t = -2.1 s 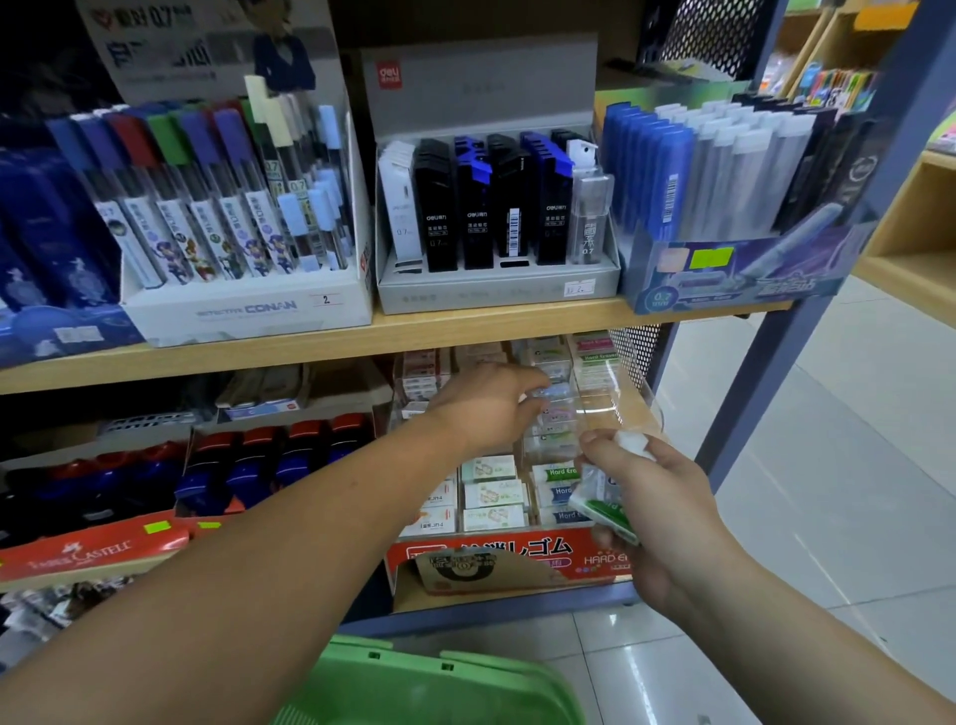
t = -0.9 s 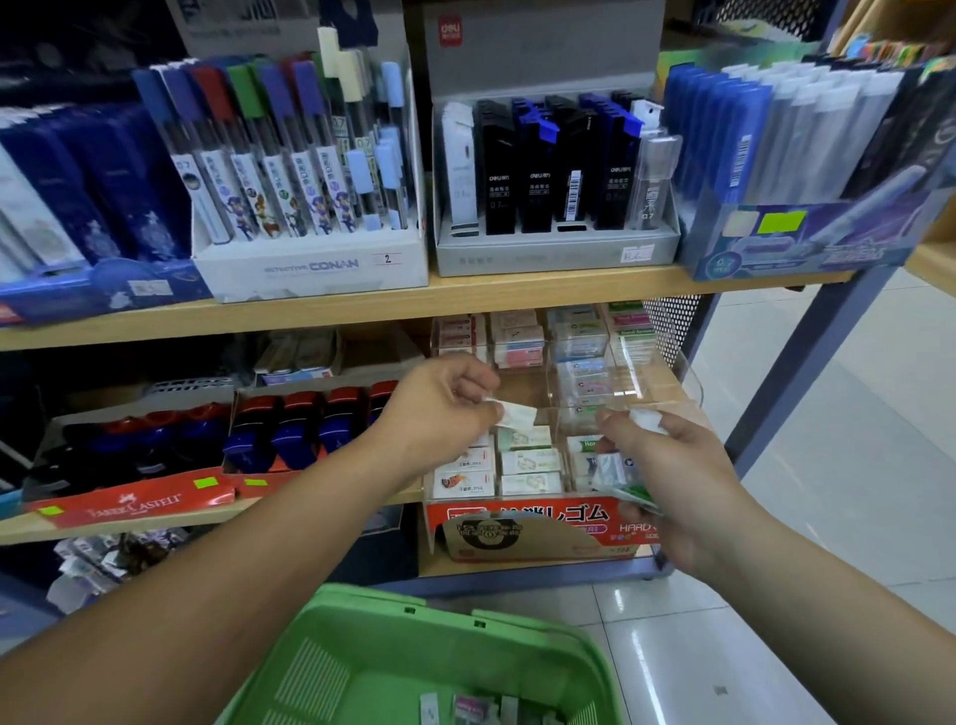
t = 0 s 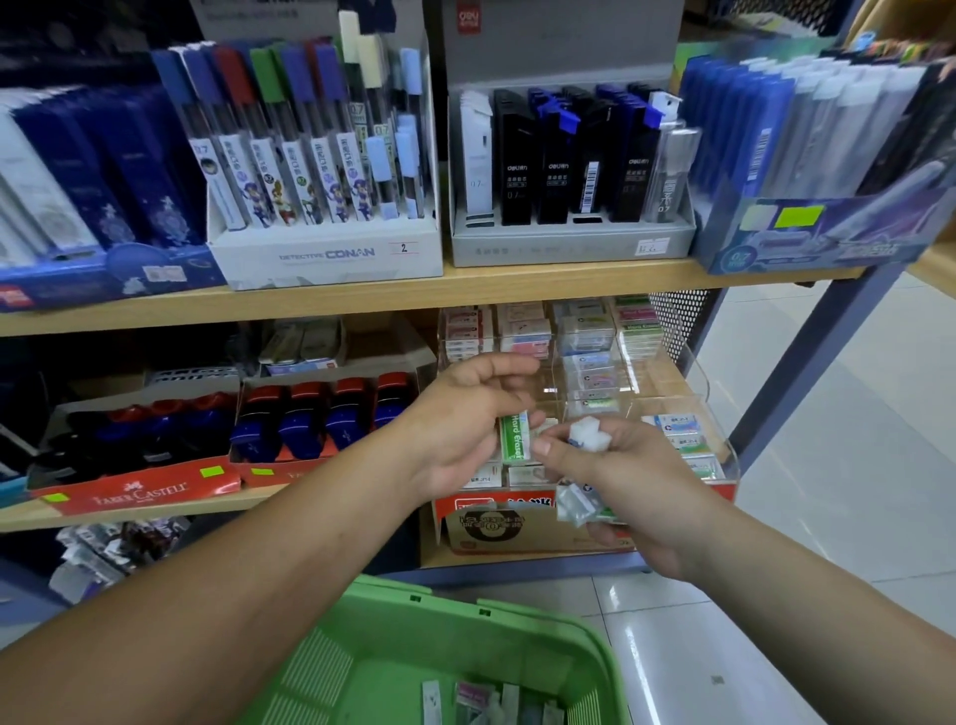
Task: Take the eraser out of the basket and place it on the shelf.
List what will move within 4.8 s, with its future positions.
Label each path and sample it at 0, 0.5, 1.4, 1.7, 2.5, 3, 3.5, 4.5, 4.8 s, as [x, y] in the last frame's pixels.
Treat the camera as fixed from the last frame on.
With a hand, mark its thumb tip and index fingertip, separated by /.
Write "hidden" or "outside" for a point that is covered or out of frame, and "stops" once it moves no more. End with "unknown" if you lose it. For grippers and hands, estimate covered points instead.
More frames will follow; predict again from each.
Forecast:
green and white eraser: [514, 437] [554, 429] [609, 430] stops
pale blue wrapped eraser: hidden hidden hidden hidden [580, 386] [595, 357] [595, 386] [605, 384] [605, 384]
green and white eraser: hidden hidden [735, 487] [727, 480] [689, 433] [674, 428] [669, 430] [622, 442] [630, 471]
blue and white eraser: hidden hidden [751, 432] [740, 425] [738, 400] [722, 399] [717, 400] [716, 392] [701, 398]
left hand: [528, 409]/[545, 369] [534, 429]/[539, 410] [587, 416]/[597, 407] [592, 421]/[602, 416] [561, 396]/[564, 382] [579, 355]/[586, 345] [585, 380]/[587, 381] [610, 434]/[604, 426] [611, 464]/[611, 466]
right hand: [532, 443]/[538, 446] [576, 410]/[577, 418] [694, 461]/[703, 426] [685, 452]/[685, 415] [670, 410]/[684, 388] [662, 404]/[679, 388] [654, 406]/[669, 386] [687, 391]/[700, 383] [678, 404]/[679, 390]

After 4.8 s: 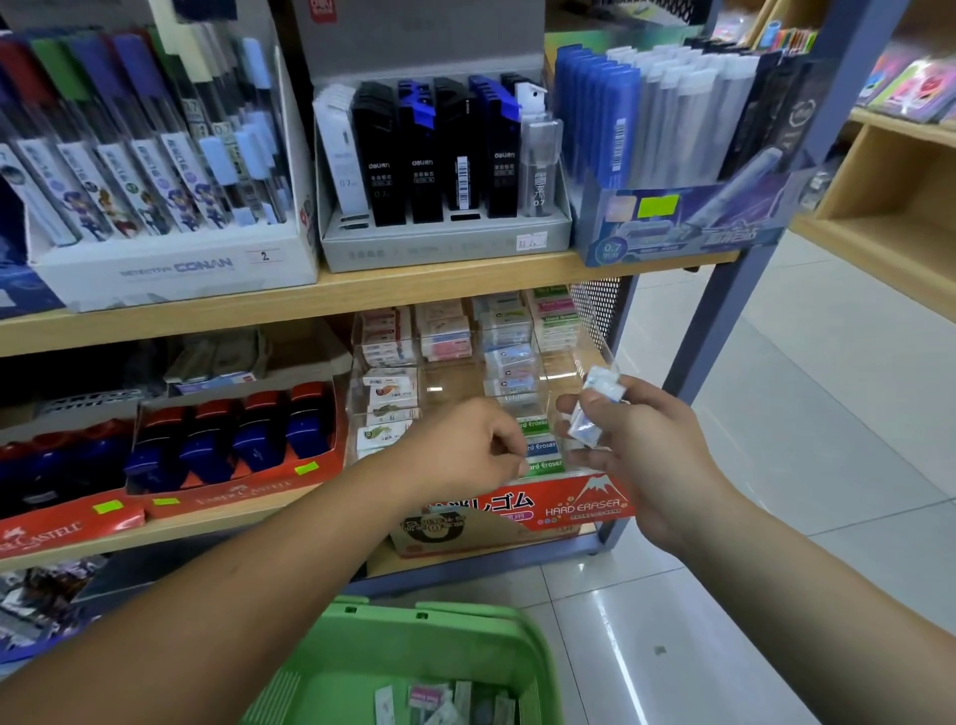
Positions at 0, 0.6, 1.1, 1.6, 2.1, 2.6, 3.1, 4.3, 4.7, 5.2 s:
blue and white eraser: [586, 426] [530, 411] [518, 412] [510, 424] [491, 425] [530, 416] [587, 421] stops
blue and white eraser: [603, 387] [563, 424] [569, 419] [560, 415] [579, 403] [619, 428] [607, 451] [599, 435] stops
left hand: [527, 459]/[527, 461] [520, 419]/[525, 394] [504, 415]/[505, 402] [494, 467]/[501, 401] [477, 437]/[477, 397] [519, 412]/[510, 401] [569, 416]/[561, 406] outside outside outside
right hand: [583, 395]/[582, 381] [562, 422]/[547, 406] [576, 419]/[570, 402] [565, 404]/[561, 389] [593, 401]/[598, 393] [642, 409]/[642, 417] [603, 451]/[609, 430] outside outside outside

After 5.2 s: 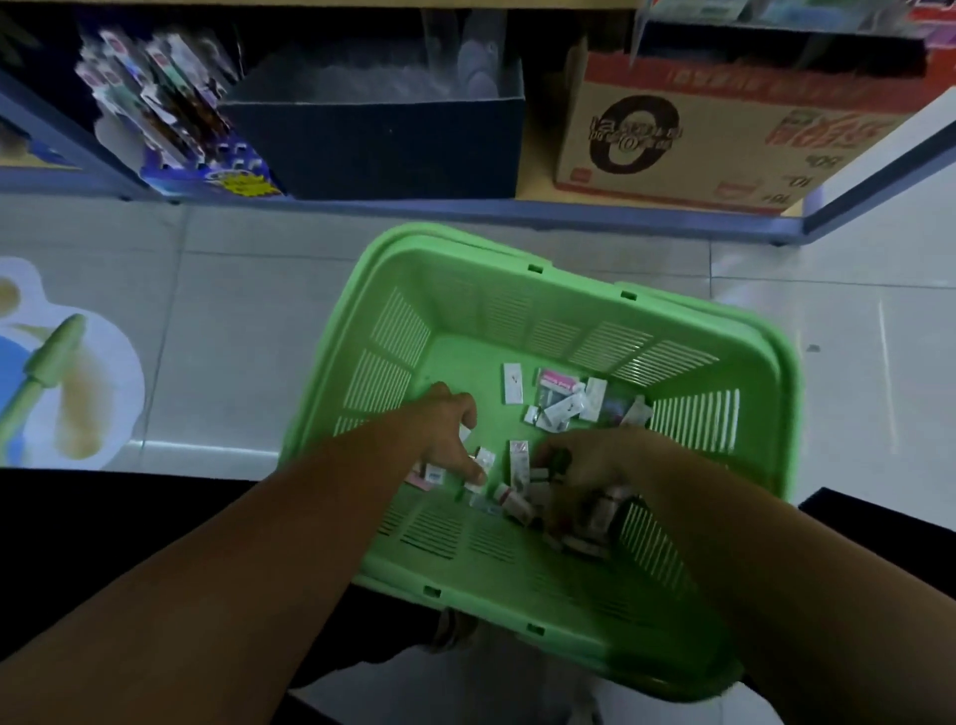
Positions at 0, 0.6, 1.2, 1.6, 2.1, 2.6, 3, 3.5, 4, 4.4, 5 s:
pink and white eraser: hidden hidden hidden [488, 421] [549, 326] [786, 0] outside outside outside outside outside
white eraser: hidden hidden hidden [464, 402] [474, 290] [592, 3] outside outside outside outside outside
pink and white eraser: hidden hidden hidden hidden [677, 352] outside outside outside outside outside outside
pink and white eraser: hidden hidden hidden hidden [752, 380] outside outside outside outside outside outside
left hand: [480, 487]/[472, 425] [510, 523]/[517, 445] [487, 487]/[482, 476] [476, 425]/[473, 412] [521, 317]/[539, 305] outside outside outside outside outside outside
right hand: [548, 532]/[529, 468] [525, 517]/[526, 474] [511, 508]/[519, 455] [513, 448]/[514, 419] [595, 329]/[592, 333] outside outside outside outside outside outside

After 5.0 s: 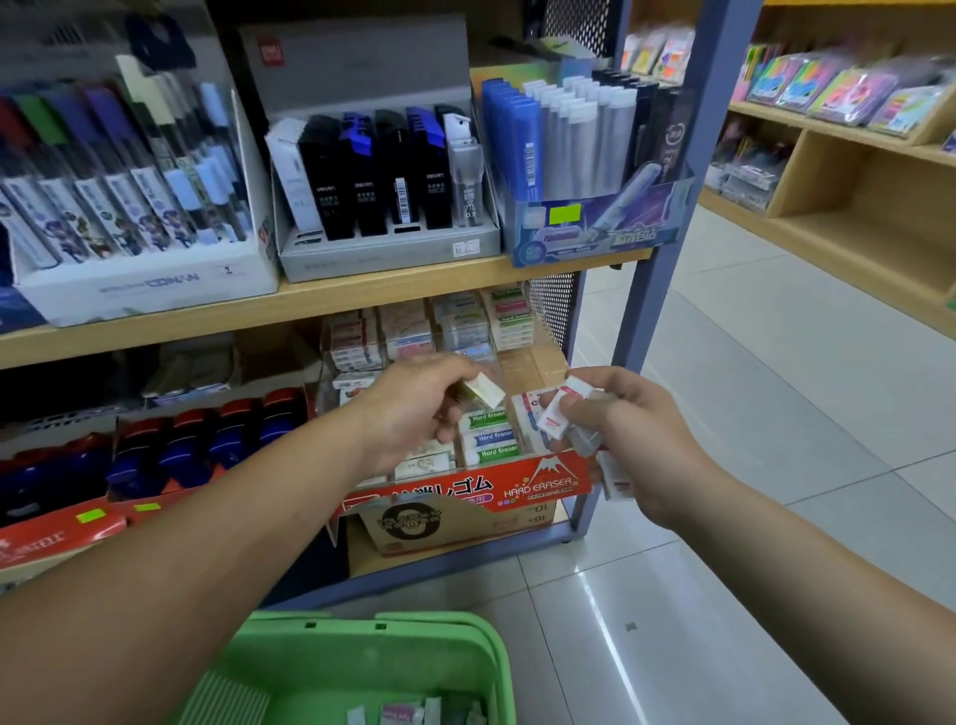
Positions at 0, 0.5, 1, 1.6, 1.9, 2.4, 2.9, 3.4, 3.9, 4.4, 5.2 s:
white eraser: [482, 390] [424, 431] [422, 441] stops
pink and white eraser: [565, 407] [484, 418] [494, 420] [460, 421] [434, 417] [401, 444] [480, 402] [561, 429] hidden hidden hidden
pastel wrapped eraser: [584, 439] [501, 449] [509, 450] [493, 450] [478, 453] [486, 446] [609, 363] [622, 380] [576, 407] [445, 379] [469, 351]
pink and white eraser: [614, 474] [537, 482] [543, 479] [528, 480] [516, 482] [515, 474] [627, 454] [633, 467] [624, 461] [542, 417] [525, 398]
left hand: [472, 372]/[493, 384] [418, 433]/[409, 428] [416, 450]/[426, 424] [444, 444]/[442, 398] [421, 428]/[444, 416] [400, 445]/[412, 408] [460, 415]/[453, 395] [549, 431]/[552, 422] [533, 415]/[547, 384] [456, 399]/[450, 374] [464, 363]/[473, 355]
right hand: [561, 395]/[565, 376] [481, 406]/[480, 389] [488, 406]/[489, 387] [471, 410]/[469, 398] [455, 414]/[448, 408] [465, 426]/[459, 409] [580, 357]/[597, 359] [608, 365]/[605, 380] [596, 384]/[577, 390] [540, 423]/[539, 365] [529, 383]/[536, 357]

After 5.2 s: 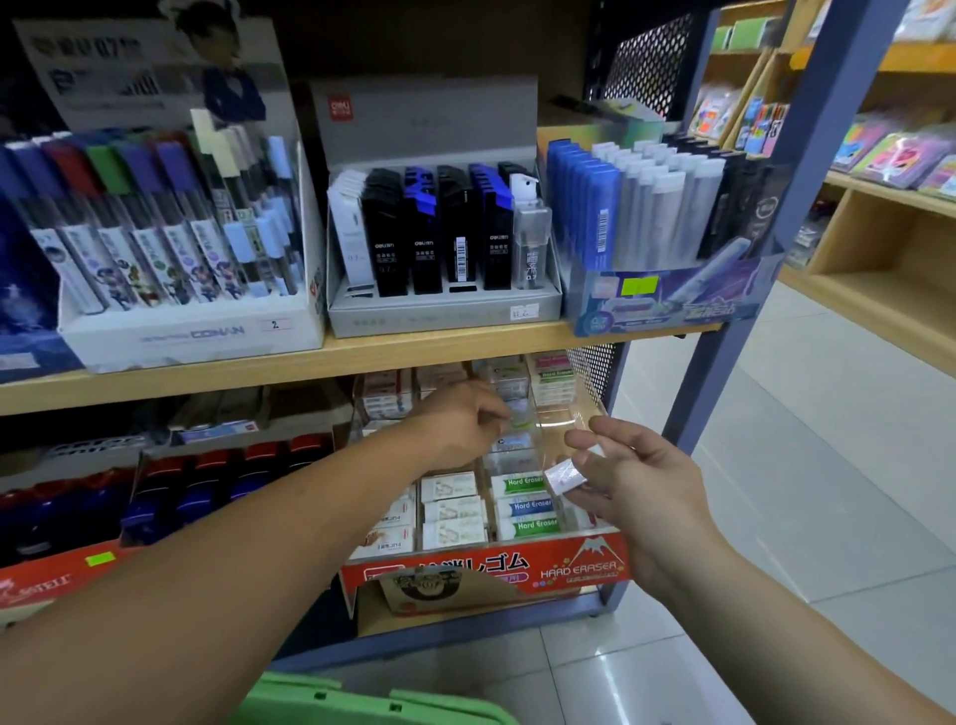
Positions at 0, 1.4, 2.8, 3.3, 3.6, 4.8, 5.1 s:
pink and white eraser: [572, 471] [475, 471] [588, 487] stops
left hand: [502, 420]/[510, 411] [480, 474]/[480, 442] outside outside outside outside outside
right hand: [576, 454]/[585, 426] [610, 423]/[605, 418] outside outside outside outside outside

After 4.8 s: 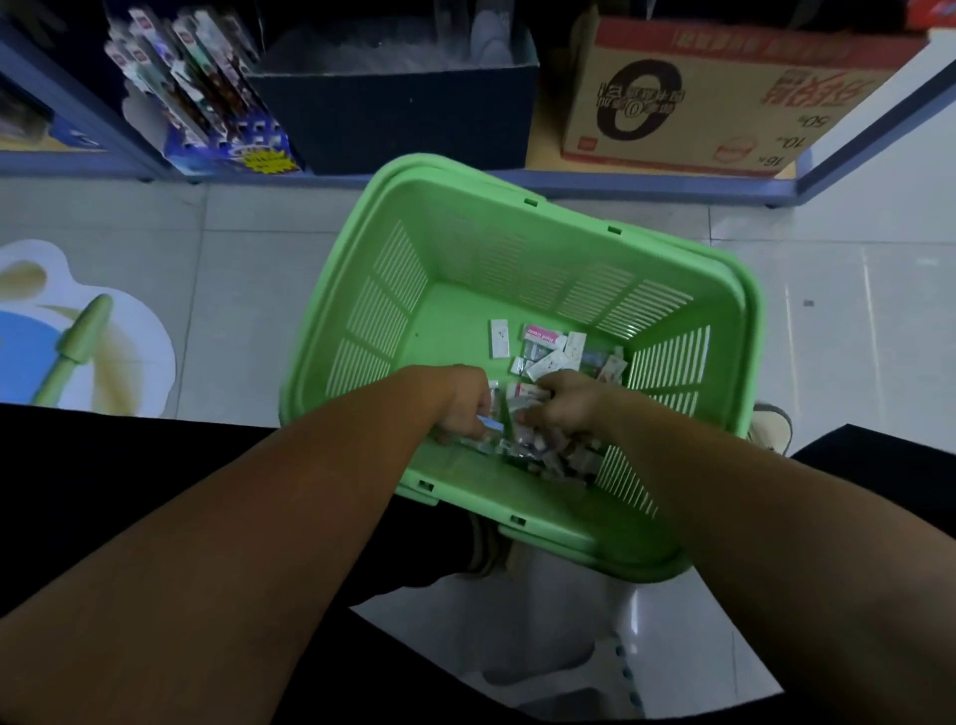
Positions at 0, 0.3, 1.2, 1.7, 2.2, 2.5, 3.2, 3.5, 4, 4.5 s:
blue and white eraser: [490, 423] [464, 377] [649, 177] [666, 54] outside outside outside outside outside outside
white eraser with picture: hidden hidden [585, 173] [549, 7] outside outside outside outside outside outside
bunch of wrapped erasers: [527, 404] [519, 351] [727, 80] outside outside outside outside outside outside outside
left hand: [480, 435]/[470, 430] [483, 351]/[474, 353] [651, 88]/[690, 84] [622, 46]/[635, 17] outside outside outside outside outside outside
right hand: [518, 418]/[532, 393] [505, 347]/[520, 327] [669, 88]/[642, 92] outside outside outside outside outside outside outside

